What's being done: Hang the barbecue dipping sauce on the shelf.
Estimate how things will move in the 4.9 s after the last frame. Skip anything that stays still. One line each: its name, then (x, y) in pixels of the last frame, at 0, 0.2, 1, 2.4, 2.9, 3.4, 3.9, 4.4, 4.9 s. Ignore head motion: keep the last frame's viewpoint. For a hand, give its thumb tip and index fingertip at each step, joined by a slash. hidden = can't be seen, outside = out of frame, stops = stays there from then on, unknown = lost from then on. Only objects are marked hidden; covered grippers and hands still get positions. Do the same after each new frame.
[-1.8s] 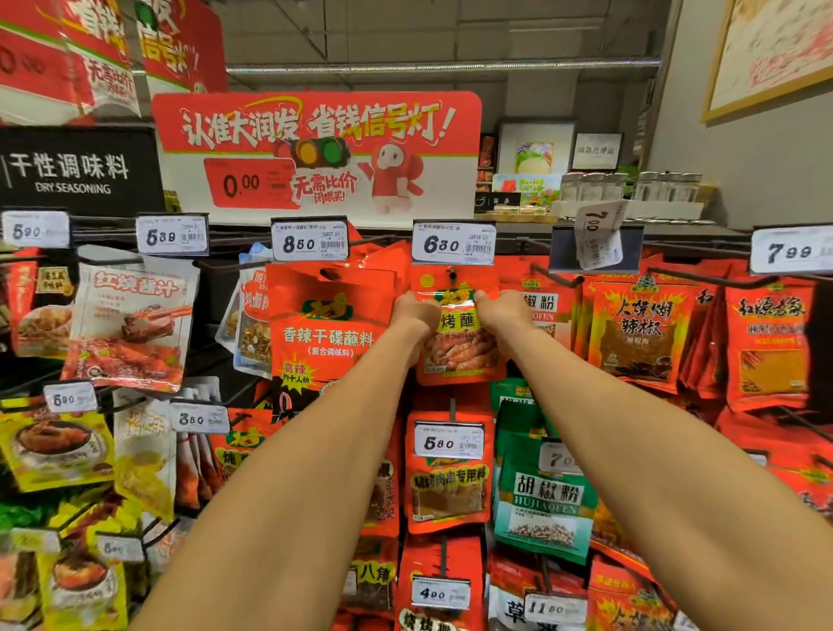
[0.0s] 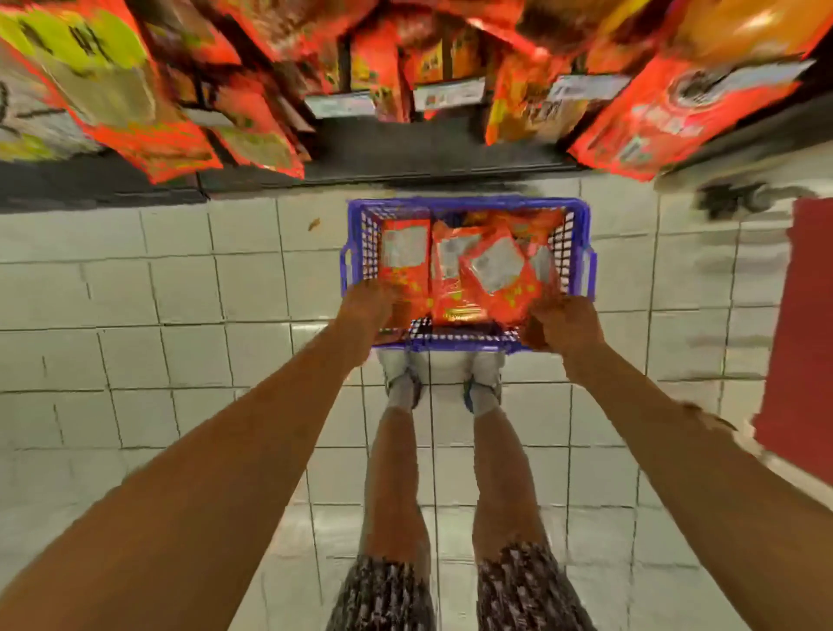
red barbecue dipping seasoning packet: (405, 260) (405, 260) (409, 259) (436, 282) (440, 273) (435, 207) hidden hidden hidden
red barbecue dipping seasoning packet: (501, 273) (501, 273) (495, 266) (494, 281) (500, 297) (517, 261) hidden hidden hidden
left hand: (403, 293)/(416, 293) (419, 288)/(421, 291) (412, 306)/(418, 299) (422, 279)/(419, 282) (439, 265)/(445, 263) (483, 239)/(482, 231) unknown
right hand: (539, 317)/(539, 317) (509, 318)/(504, 326) (499, 296)/(508, 293) (525, 311)/(518, 302) (524, 253)/(521, 271) (590, 183)/(579, 185) unknown

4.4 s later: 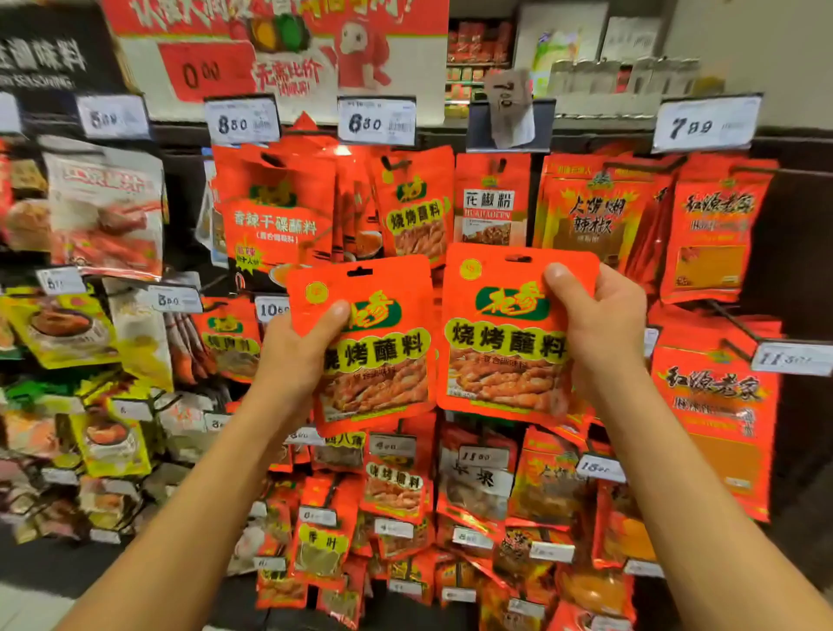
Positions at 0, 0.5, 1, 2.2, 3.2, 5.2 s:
red barbecue dipping seasoning packet: (366, 345) (338, 270) (364, 257) (415, 223) stops
red barbecue dipping seasoning packet: (510, 336) (424, 246) (428, 248) hidden hidden hidden
left hand: (351, 305)/(354, 296) (310, 204)/(319, 217) (338, 185)/(344, 201) (374, 197)/(369, 201) (380, 290)/(396, 293) outside
right hand: (551, 264)/(540, 267) (422, 162)/(421, 188) (429, 155)/(418, 188) (432, 182)/(437, 197) (527, 307)/(517, 319) outside

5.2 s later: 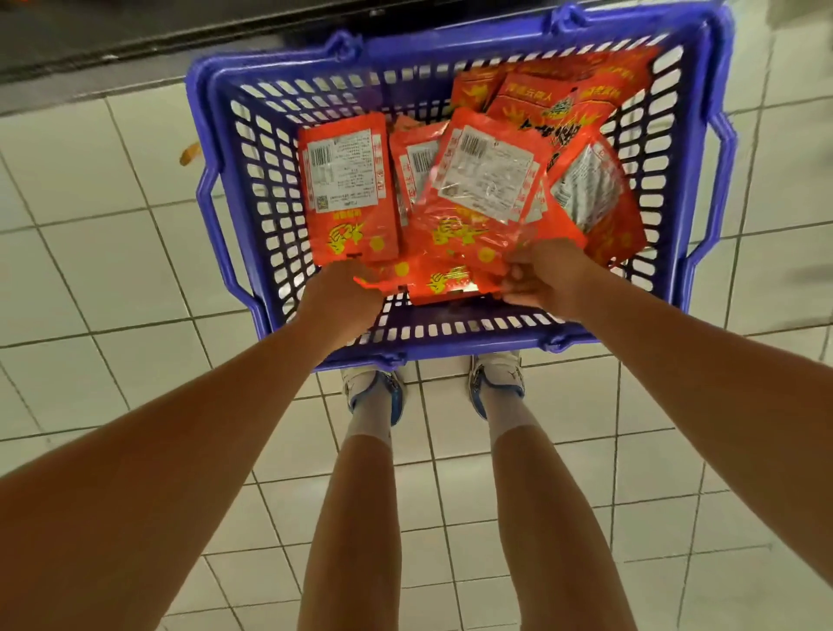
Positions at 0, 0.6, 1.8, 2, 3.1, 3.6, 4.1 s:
red barbecue dipping seasoning packet: (350, 195) (396, 246) (402, 214) (397, 196) hidden hidden hidden
red barbecue dipping seasoning packet: (479, 193) (510, 212) (509, 242) (517, 207) hidden hidden hidden
left hand: (369, 295)/(378, 280) (383, 246)/(381, 253) (373, 251)/(389, 226) (416, 279)/(439, 211) unknown
right hand: (503, 258)/(504, 263) (536, 246)/(551, 240) (602, 222)/(643, 238) (680, 128)/(805, 137) unknown

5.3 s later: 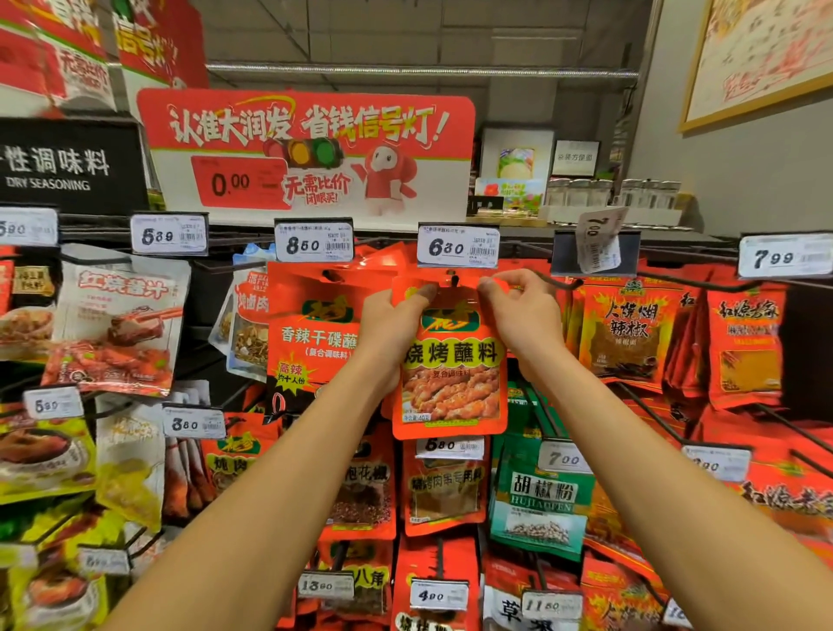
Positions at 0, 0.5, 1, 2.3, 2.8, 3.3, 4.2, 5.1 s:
red barbecue dipping seasoning packet: (450, 356) (467, 349) (454, 330) hidden hidden hidden hidden hidden
left hand: (433, 288)/(433, 299) (431, 310)/(421, 312) (421, 305)/(412, 307) outside outside outside outside outside
right hand: (484, 272)/(494, 276) (489, 289)/(488, 307) (476, 289)/(480, 296) outside outside outside outside outside

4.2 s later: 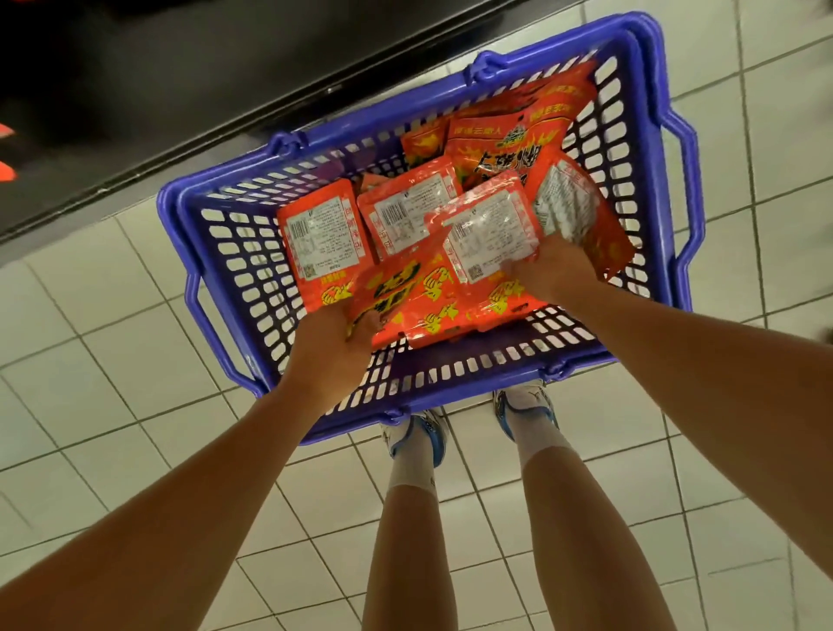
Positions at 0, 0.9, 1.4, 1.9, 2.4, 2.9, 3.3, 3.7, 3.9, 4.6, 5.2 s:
red barbecue dipping seasoning packet: (401, 289) (312, 267) hidden hidden hidden hidden hidden hidden hidden hidden hidden
red barbecue dipping seasoning packet: (492, 254) (488, 212) hidden hidden hidden hidden hidden hidden hidden hidden hidden
left hand: (369, 306)/(365, 313) (452, 275)/(488, 194) unknown
right hand: (506, 262)/(530, 248) outside/(705, 73) unknown

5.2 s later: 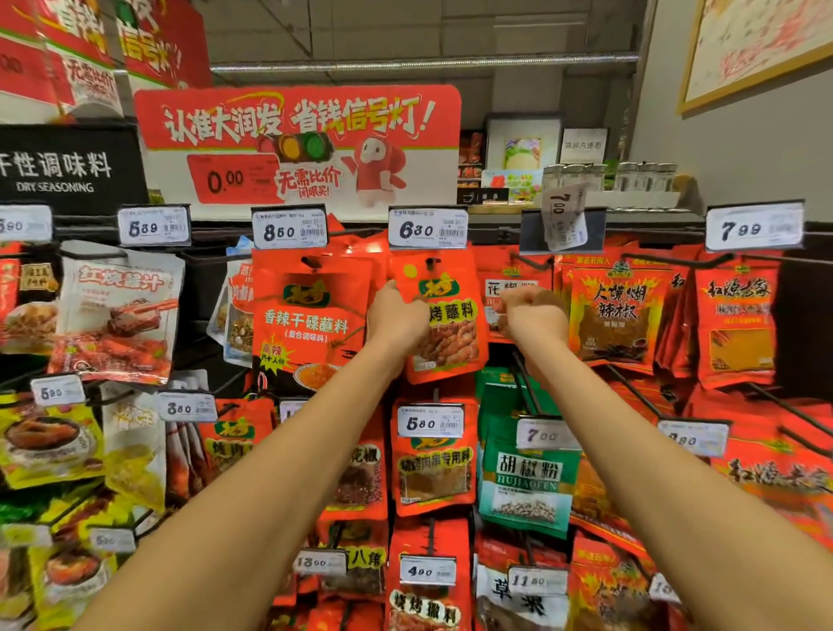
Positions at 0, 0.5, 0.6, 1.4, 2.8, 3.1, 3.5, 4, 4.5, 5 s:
red barbecue dipping seasoning packet: hidden hidden hidden outside outside outside outside outside outside (499, 566)
red barbecue dipping seasoning packet: hidden hidden hidden outside outside outside outside outside outside (632, 552)
left hand: (418, 300)/(419, 292) (448, 429)/(467, 437) (461, 483)/(479, 491) outside outside outside outside outside outside (484, 537)/(489, 523)
right hand: (507, 300)/(498, 304) (613, 455)/(608, 463) (639, 508)/(635, 518) outside outside outside outside outside outside (655, 485)/(657, 518)

